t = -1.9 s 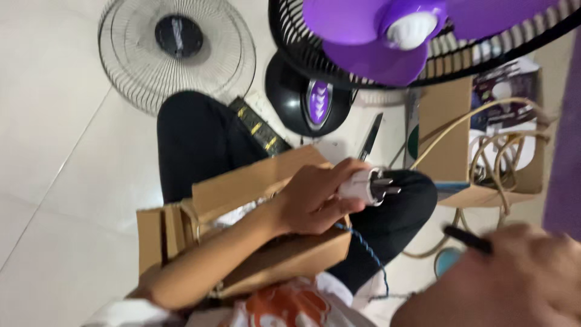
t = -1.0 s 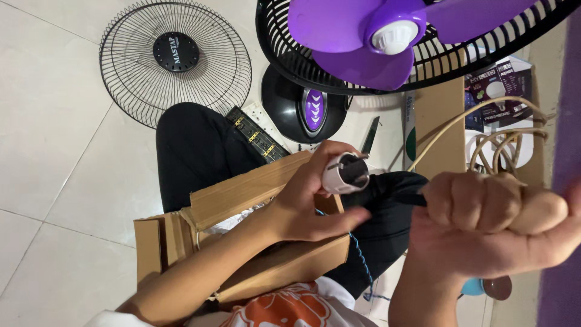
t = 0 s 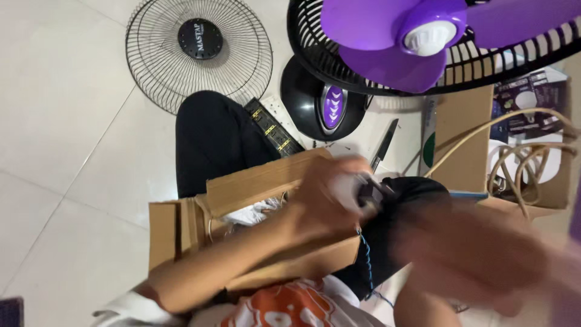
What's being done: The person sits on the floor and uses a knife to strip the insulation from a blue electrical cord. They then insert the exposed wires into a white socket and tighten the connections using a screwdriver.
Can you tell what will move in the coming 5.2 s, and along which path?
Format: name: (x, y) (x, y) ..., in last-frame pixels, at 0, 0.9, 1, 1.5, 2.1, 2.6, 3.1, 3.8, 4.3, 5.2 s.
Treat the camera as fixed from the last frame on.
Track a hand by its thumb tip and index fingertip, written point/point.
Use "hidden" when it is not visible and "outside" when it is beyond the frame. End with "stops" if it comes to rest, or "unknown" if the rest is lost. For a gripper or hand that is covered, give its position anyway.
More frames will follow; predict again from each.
white two-pin plug: (358, 193) (356, 187) (358, 189) (381, 196) (381, 212) (380, 216) (381, 219) (389, 203) (383, 194) (379, 203)
twisted blue and black cord: (369, 263) (360, 270) (361, 273) (370, 273) (369, 272) (377, 272) (379, 273) (390, 270) (404, 272) (398, 256)
black-handled screwdriver: hidden (463, 273) (460, 272) (448, 263) (418, 221) (426, 222) (414, 228) (462, 245) (424, 239) (409, 239)
left hand: (370, 209)/(362, 194) (376, 208)/(370, 196) (381, 212)/(376, 196) (392, 226)/(396, 183) (385, 241)/(400, 190) (388, 239)/(401, 199) (385, 238)/(403, 196) (399, 232)/(412, 180) (396, 220)/(388, 172) (386, 220)/(381, 186)
right hand: (477, 191)/(456, 228) (533, 296)/outside (533, 305)/outside (552, 319)/outside outside/(540, 273) outside/(553, 285) outside/(550, 289) outside/(552, 296) (542, 243)/(496, 272) (528, 247)/(484, 270)

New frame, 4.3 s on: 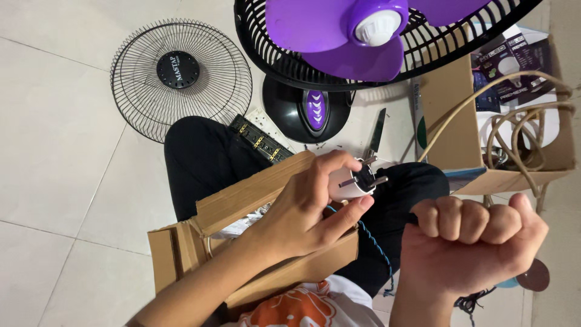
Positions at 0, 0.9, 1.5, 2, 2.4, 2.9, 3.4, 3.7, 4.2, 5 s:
white two-pin plug: (351, 182) (350, 191) (300, 133) (336, 142) (309, 163) (319, 179) (326, 188) (321, 169) (334, 165) (337, 138)
twisted blue and black cord: (382, 254) (376, 240) (335, 215) (365, 209) (359, 221) (352, 227) (353, 230) (360, 226) (356, 218) (355, 204)
black-handled screwdriver: (411, 218) (396, 221) (369, 246) (347, 267) hidden hidden hidden hidden hidden hidden
left hand: (369, 204)/(352, 159) (358, 207)/(350, 174) (282, 132)/(319, 122) (308, 159)/(335, 101) (332, 163)/(321, 137) (330, 118)/(321, 153) (356, 139)/(341, 164) (373, 182)/(353, 138) (330, 144)/(355, 149) (359, 163)/(377, 146)
right hand: (526, 201)/(486, 239) (511, 208)/(473, 239) (339, 205)/(334, 197) (376, 218)/(368, 241) (380, 233)/(366, 244) (378, 234)/(371, 257) (379, 235)/(370, 259) (384, 230)/(367, 251) (383, 231)/(368, 253) (369, 210)/(350, 227)

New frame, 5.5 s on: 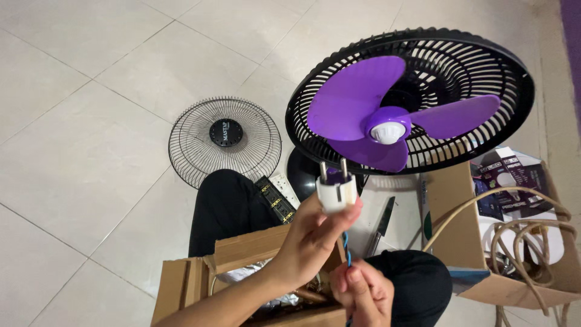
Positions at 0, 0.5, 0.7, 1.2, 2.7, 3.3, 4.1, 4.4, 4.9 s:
white two-pin plug: (336, 193) (405, 191) (359, 192) (317, 188) (311, 186) (296, 185) (411, 204) (313, 181) (247, 128)
twisted blue and black cord: (348, 254) (390, 244) (360, 245) (327, 243) (325, 240) (302, 237) (381, 243) (317, 260) (313, 237)
left hand: (354, 213)/(357, 212) (310, 185)/(315, 142) (296, 171)/(305, 139) (327, 165)/(332, 164) (269, 149)/(297, 144) (321, 164)/(310, 131) (307, 158)/(326, 145) (310, 165)/(320, 166) (244, 115)/(259, 117)
right hand: (357, 272)/(341, 287) (400, 264)/(380, 276) (383, 260)/(368, 268) (335, 255)/(324, 270) (337, 253)/(324, 266) (304, 252)/(296, 266) (377, 273)/(366, 272) (311, 273)/(303, 275) (384, 306)/(368, 295)

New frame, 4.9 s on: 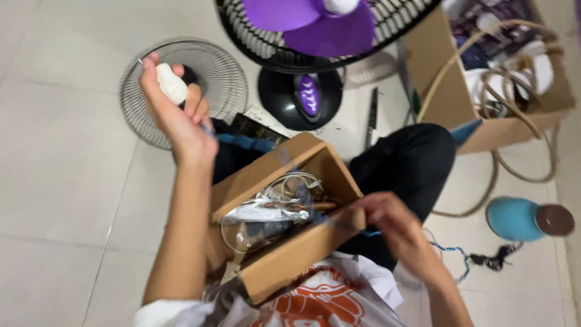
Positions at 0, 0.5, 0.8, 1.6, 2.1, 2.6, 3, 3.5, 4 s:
white two-pin plug: (170, 84) (265, 131) (261, 121) (273, 152) (318, 143) (419, 265) hidden hidden hidden
twisted blue and black cord: (292, 173) (293, 272) (301, 262) (300, 264) (387, 264) (575, 138) (493, 132) (346, 181) (324, 213)
left hand: (154, 68)/(179, 66) (288, 133)/(277, 110) (269, 108)/(272, 106) (279, 143)/(276, 134) (319, 135)/(324, 121) (411, 195)/(412, 190) (445, 254)/(431, 218) (294, 112)/(314, 122) (350, 158)/(354, 168)
right hand: (383, 211)/(367, 206) (337, 161)/(324, 164) (294, 216)/(290, 208) (439, 258)/(461, 252) (528, 278)/(549, 268) outside outside (452, 202)/(446, 206) (384, 174)/(373, 177)

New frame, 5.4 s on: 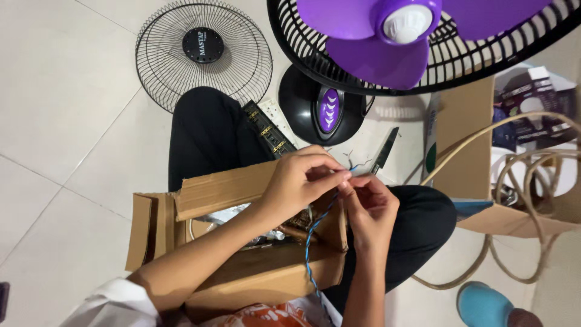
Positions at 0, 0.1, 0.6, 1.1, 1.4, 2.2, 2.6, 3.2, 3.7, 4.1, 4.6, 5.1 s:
twisted blue and black cord: (311, 232) (315, 232) (326, 241) (342, 238) (342, 235) (323, 225) (321, 224) (321, 222) (338, 189) (351, 189) (348, 175) (338, 194)
left hand: (347, 176)/(341, 171) (351, 181)/(343, 176) (362, 191)/(358, 185) (354, 182)/(347, 168) (354, 182)/(349, 168) (352, 174)/(346, 176) (347, 167)/(351, 165) (350, 181)/(350, 173) (328, 153)/(338, 162) (331, 146)/(340, 152) (347, 179)/(345, 170) (329, 162)/(334, 157)
right hand: (345, 180)/(348, 183) (348, 183)/(350, 187) (345, 199)/(348, 200) (370, 195)/(370, 195) (374, 203)/(373, 200) (353, 189)/(349, 174) (346, 191)/(338, 185) (347, 187)/(348, 182) (352, 184)/(347, 181) (363, 194)/(359, 186) (348, 189)/(354, 183) (349, 192)/(348, 177)

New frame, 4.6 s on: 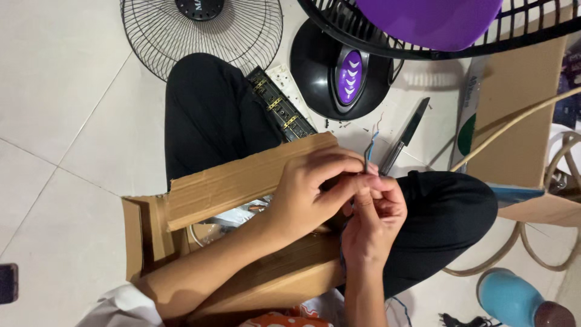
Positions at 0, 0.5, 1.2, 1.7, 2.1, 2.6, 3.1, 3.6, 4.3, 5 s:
twisted blue and black cord: (367, 173) (351, 193) (354, 187) (358, 198) (354, 198) (348, 197) (382, 178) (352, 187) (334, 187) (361, 164)
left hand: (367, 182)/(364, 171) (343, 156)/(349, 149) (354, 162)/(365, 155) (356, 161)/(353, 159) (346, 146)/(345, 145) (328, 132)/(344, 140) (364, 176)/(365, 140) (354, 151)/(361, 154) (347, 139)/(355, 134) (354, 154)/(353, 130)
right hand: (364, 187)/(372, 179) (365, 191)/(364, 172) (359, 191)/(350, 189) (370, 188)/(369, 188) (382, 204)/(365, 196) (357, 201)/(356, 184) (388, 178)/(395, 168) (368, 171)/(357, 151) (338, 185)/(356, 169) (367, 169)/(380, 172)

